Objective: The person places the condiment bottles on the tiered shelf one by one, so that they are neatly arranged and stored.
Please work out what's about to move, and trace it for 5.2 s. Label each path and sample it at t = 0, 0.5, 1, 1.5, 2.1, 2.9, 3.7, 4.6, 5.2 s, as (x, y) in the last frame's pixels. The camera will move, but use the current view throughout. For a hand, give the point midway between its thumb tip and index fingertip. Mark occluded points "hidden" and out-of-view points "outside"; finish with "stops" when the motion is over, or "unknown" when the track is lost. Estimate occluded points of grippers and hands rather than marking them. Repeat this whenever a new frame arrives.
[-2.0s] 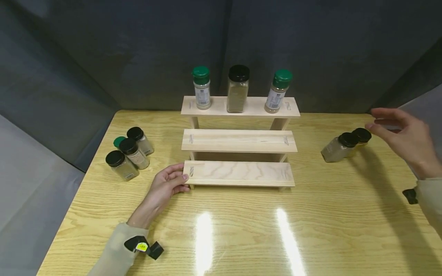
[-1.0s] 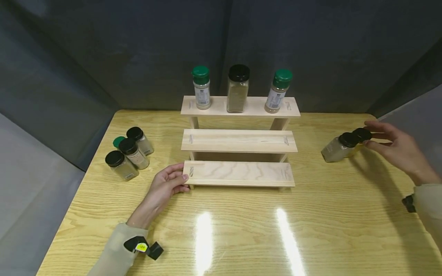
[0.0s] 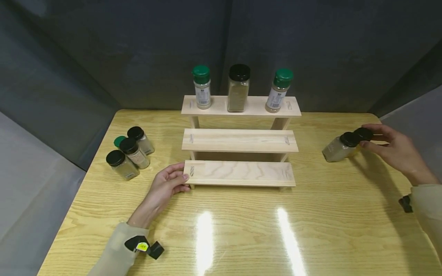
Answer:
black-lidded jar of yellow spice: (358, 144) (359, 144) (366, 144) (389, 135) (372, 128) (315, 130) (275, 126) (245, 125) (239, 126)
right hand: (361, 134) (362, 134) (377, 134) (402, 124) (386, 115) (326, 120) (285, 116) (252, 114) (246, 116)

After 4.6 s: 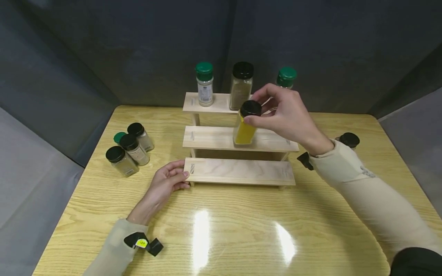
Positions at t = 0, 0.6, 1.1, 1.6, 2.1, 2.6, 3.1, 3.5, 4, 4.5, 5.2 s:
right hand: (254, 113) (248, 115) (246, 116) (246, 116) (245, 116) (267, 110) (311, 107) (341, 114) (350, 128) (349, 138) (350, 141)

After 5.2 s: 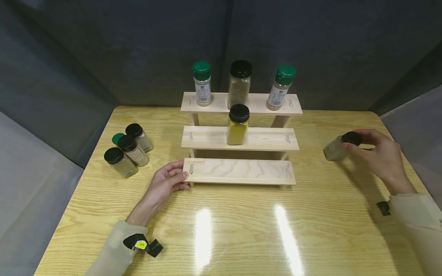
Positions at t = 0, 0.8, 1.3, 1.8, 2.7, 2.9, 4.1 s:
black-lidded jar of gray spice: (342, 146) (347, 134) (330, 129) (308, 127) (281, 126) stops
right hand: (352, 139) (359, 124) (342, 119) (319, 115) (288, 115) (287, 116) (309, 114)

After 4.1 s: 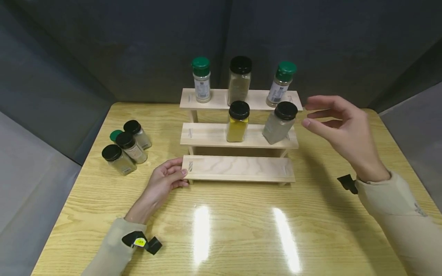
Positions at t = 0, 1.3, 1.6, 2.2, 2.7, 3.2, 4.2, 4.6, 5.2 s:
left hand: (192, 165) (192, 165) (192, 166) (191, 167) (174, 166) (117, 152) (122, 154) (125, 153) (120, 153)
right hand: (309, 112) (289, 163) stops

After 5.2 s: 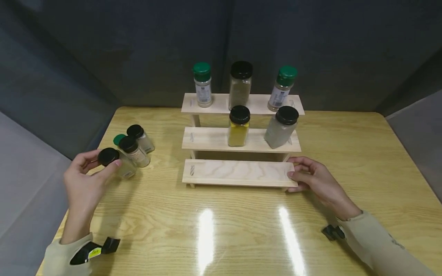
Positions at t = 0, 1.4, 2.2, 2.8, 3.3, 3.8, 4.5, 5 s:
black-lidded jar of olive-brown spice: (118, 163) (171, 140) (194, 127) (198, 124) stops
left hand: (123, 157) (175, 133) (200, 117) (206, 116) (207, 116) (200, 117) (155, 125) (131, 129)

